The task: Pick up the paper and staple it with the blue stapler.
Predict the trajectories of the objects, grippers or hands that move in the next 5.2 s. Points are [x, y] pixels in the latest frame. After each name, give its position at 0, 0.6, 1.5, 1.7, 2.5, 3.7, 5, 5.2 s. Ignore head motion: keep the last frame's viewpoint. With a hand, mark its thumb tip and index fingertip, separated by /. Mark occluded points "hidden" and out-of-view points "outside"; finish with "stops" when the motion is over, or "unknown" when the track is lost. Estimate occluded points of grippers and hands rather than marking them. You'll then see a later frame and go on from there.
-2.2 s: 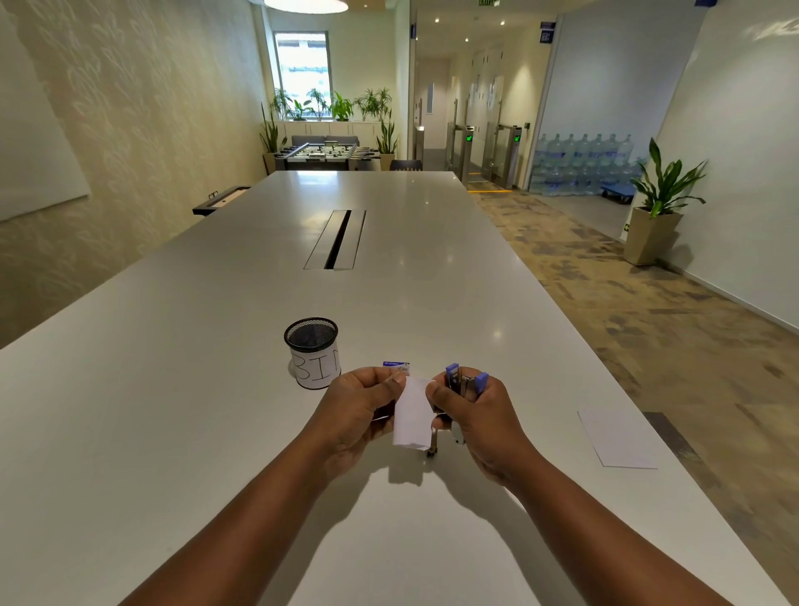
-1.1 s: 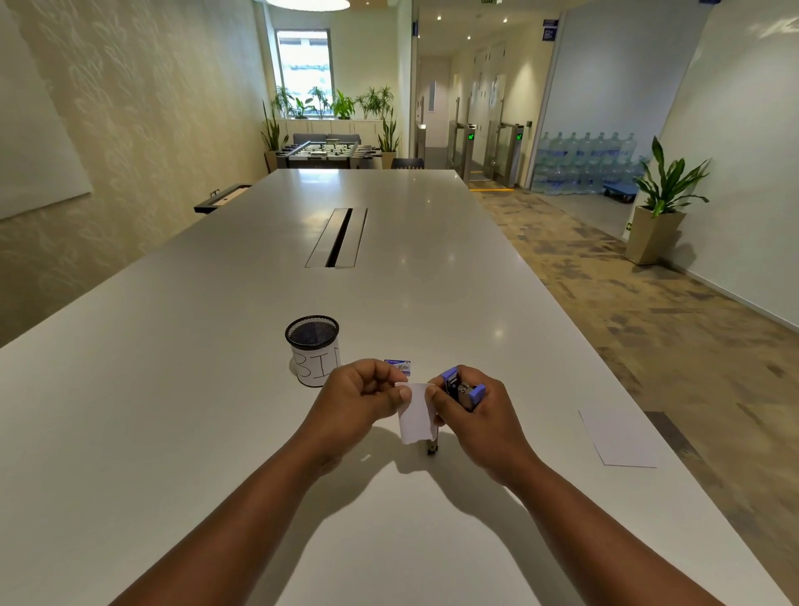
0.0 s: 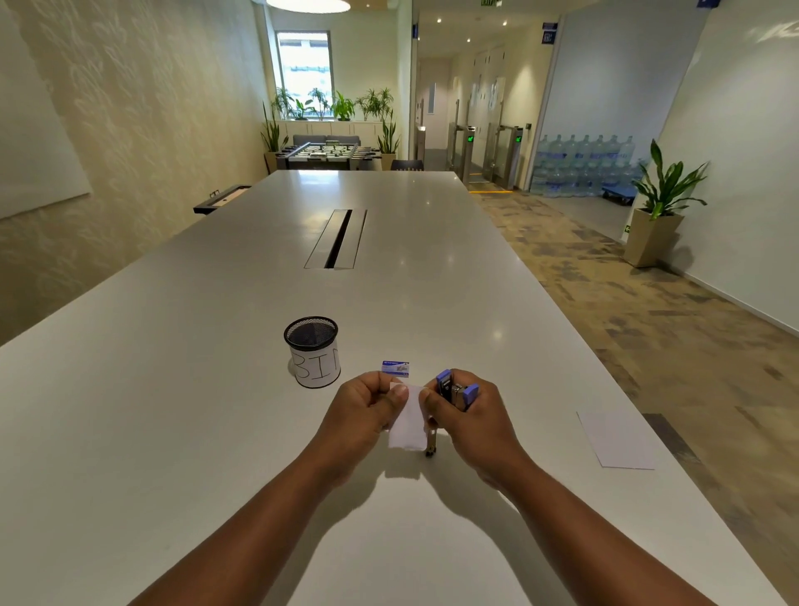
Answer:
folded white paper: [408, 419] [416, 415] [397, 390] [397, 385] [404, 376] [413, 383] [394, 379] [395, 378]
blue stapler: [454, 391] [467, 390] [456, 402] [456, 401] [430, 437] [421, 433] [470, 417] [467, 416]
left hand: [404, 385]/[407, 396] [404, 394]/[394, 424] [367, 364]/[380, 379] [392, 386]/[390, 377] [391, 385]/[389, 372] [402, 394]/[396, 382] [381, 390]/[377, 381] [383, 389]/[379, 379]
right hand: [426, 389]/[429, 401] [439, 388]/[441, 400] [428, 403]/[432, 408] [429, 400]/[431, 406] [415, 396]/[413, 404] [404, 393]/[400, 386] [464, 405]/[492, 423] [461, 410]/[488, 421]

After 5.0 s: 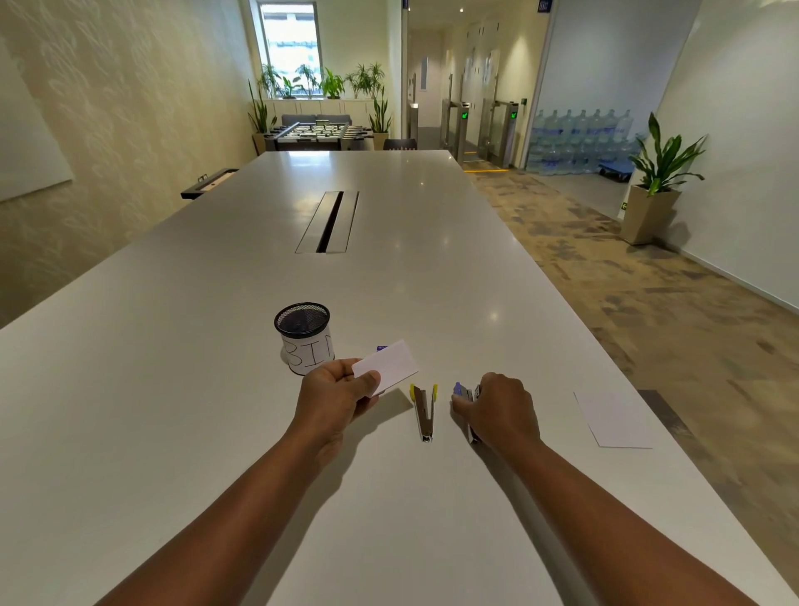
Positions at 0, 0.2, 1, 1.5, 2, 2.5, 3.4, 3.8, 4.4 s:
folded white paper: [387, 366] [389, 365] [413, 335] [404, 350] [401, 359] [400, 361] [406, 365] [411, 371] [406, 381]
left hand: [375, 378]/[370, 368] [376, 376]/[371, 367] [393, 333]/[393, 324] [387, 350]/[395, 335] [382, 357]/[393, 352] [380, 362]/[396, 358] [395, 364]/[399, 356] [403, 376]/[402, 361] [403, 375]/[401, 368]
right hand: [459, 390]/[488, 407] [457, 395]/[484, 406] [416, 350]/[410, 346] [423, 357]/[421, 348] [429, 359]/[414, 353] [427, 357]/[414, 355] [429, 360]/[413, 361] [430, 370]/[409, 361] [430, 377]/[410, 368]

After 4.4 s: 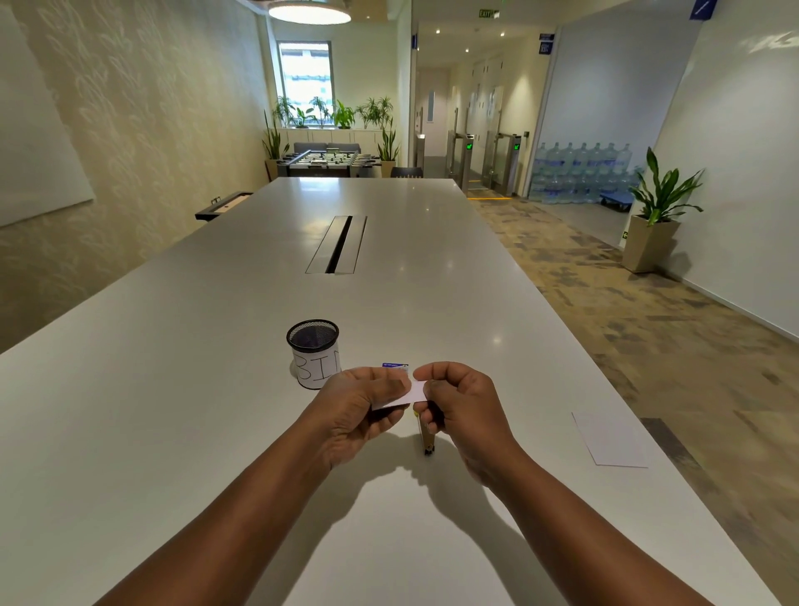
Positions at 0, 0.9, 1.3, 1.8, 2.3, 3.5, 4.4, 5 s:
folded white paper: [411, 392] [407, 398] [400, 398] [401, 398] [404, 400] [394, 393] [367, 334] hidden
left hand: [408, 386]/[406, 380] [407, 392]/[403, 385] [401, 383]/[399, 383] [399, 387]/[399, 386] [405, 393]/[402, 389] [376, 389]/[380, 375] [290, 428]/[305, 430] [280, 407]/[289, 398]
right hand: [433, 389]/[415, 380] [431, 393]/[411, 384] [429, 394]/[409, 385] [429, 392]/[409, 385] [431, 394]/[409, 386] [422, 392]/[414, 383] [398, 330]/[385, 329] [329, 328]/[323, 336]

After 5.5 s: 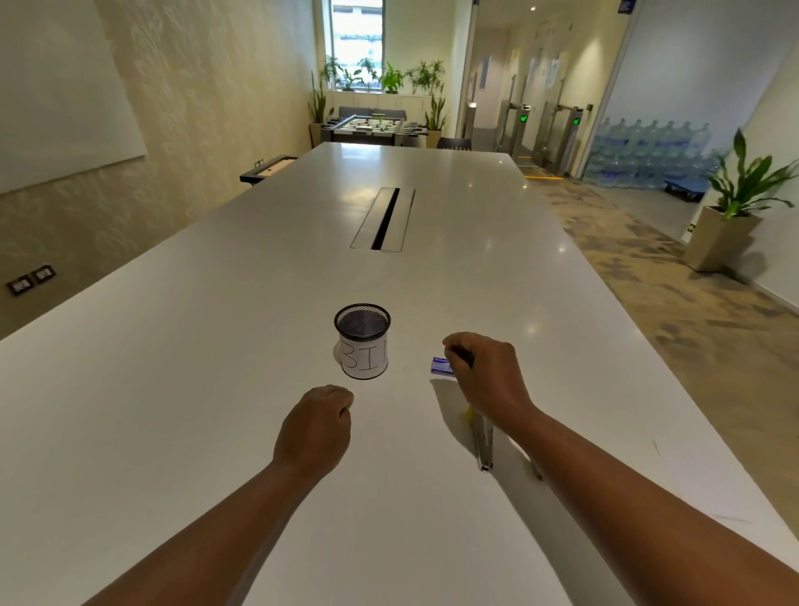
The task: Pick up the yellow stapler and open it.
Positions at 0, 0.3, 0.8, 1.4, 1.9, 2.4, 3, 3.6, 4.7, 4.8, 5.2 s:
yellow stapler: [482, 439] [482, 439] [482, 439] [480, 430] [470, 431] [468, 431] [464, 433] [451, 439] [457, 441] [457, 441] [465, 467]
left hand: [335, 413]/[343, 415] [396, 420]/[405, 425] [462, 434]/[464, 394] [460, 423]/[466, 391] [450, 407]/[451, 439] [446, 412]/[442, 442] [445, 398]/[442, 428] [412, 399]/[425, 394] [439, 416]/[449, 410] [439, 418]/[449, 410] [438, 418]/[444, 405]
right hand: [459, 355]/[448, 354] [496, 405]/[494, 390] [468, 447]/[493, 411] [477, 434]/[475, 411] [461, 430]/[467, 455] [466, 434]/[470, 451] [469, 438]/[477, 452] [469, 458]/[477, 460] [471, 473]/[472, 469] [470, 471]/[464, 460] [462, 463]/[448, 407]

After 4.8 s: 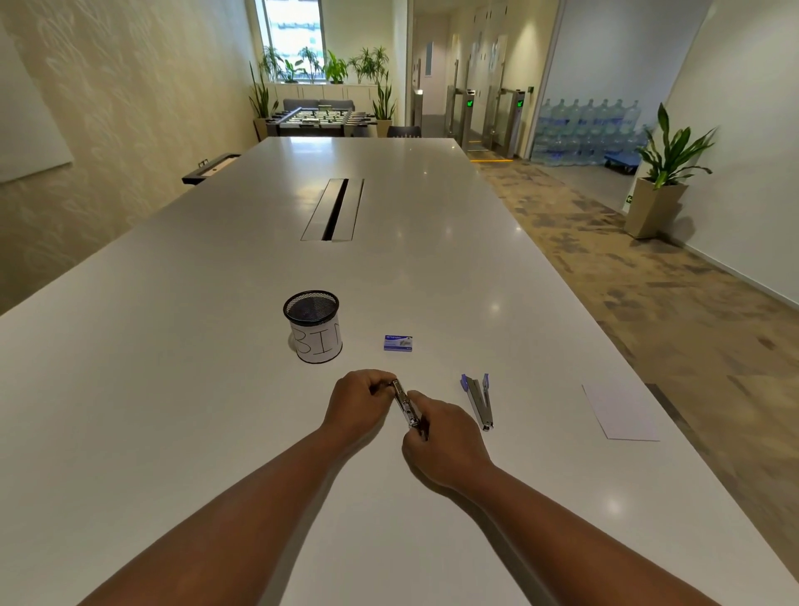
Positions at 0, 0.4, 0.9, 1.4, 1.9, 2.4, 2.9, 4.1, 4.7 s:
yellow stapler: [408, 407] [418, 430] stops
left hand: [389, 388]/[398, 380] [388, 389]/[394, 376] [389, 387]/[395, 378] [393, 386]/[397, 383] [391, 384]/[396, 381] [387, 389]/[394, 378] [394, 384]/[399, 382] [398, 386]/[398, 380] [383, 379]/[387, 366]
right hand: [418, 430]/[412, 421] [411, 424]/[396, 376] [403, 430]/[393, 378] [403, 425]/[403, 397] [401, 426]/[400, 384] [399, 425]/[392, 375] [402, 424]/[402, 397] [405, 421]/[409, 397] [417, 398]/[409, 373]

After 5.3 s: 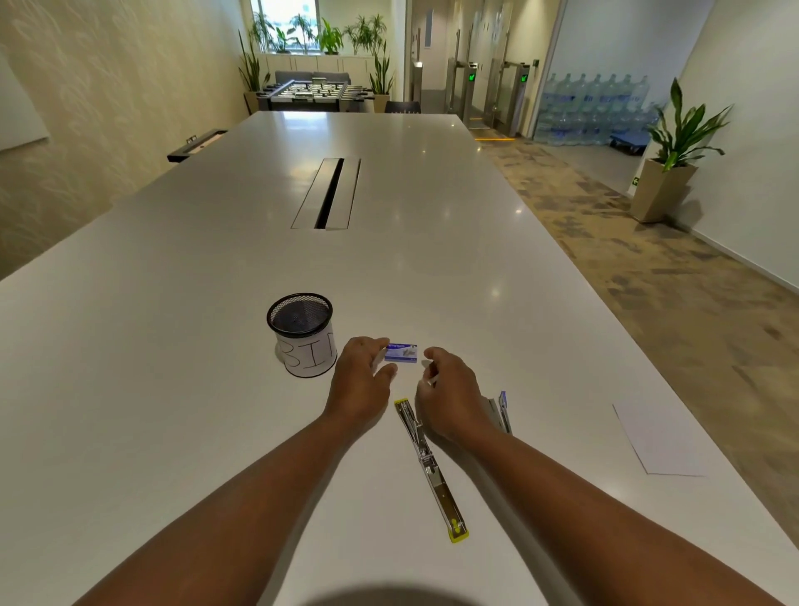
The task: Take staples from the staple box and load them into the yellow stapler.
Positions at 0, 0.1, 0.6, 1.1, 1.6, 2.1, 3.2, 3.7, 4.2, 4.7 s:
left hand: [391, 364]/[387, 338] [395, 361]/[389, 334] [403, 355]/[403, 344] stops
right hand: [425, 378]/[424, 355] [419, 373]/[423, 352] [409, 355]/[410, 339] [418, 357]/[417, 338] [426, 348]/[421, 355] [420, 349]/[422, 356] [421, 351]/[420, 352] [420, 353]/[420, 363] [423, 362]/[423, 373] [439, 352]/[431, 349]

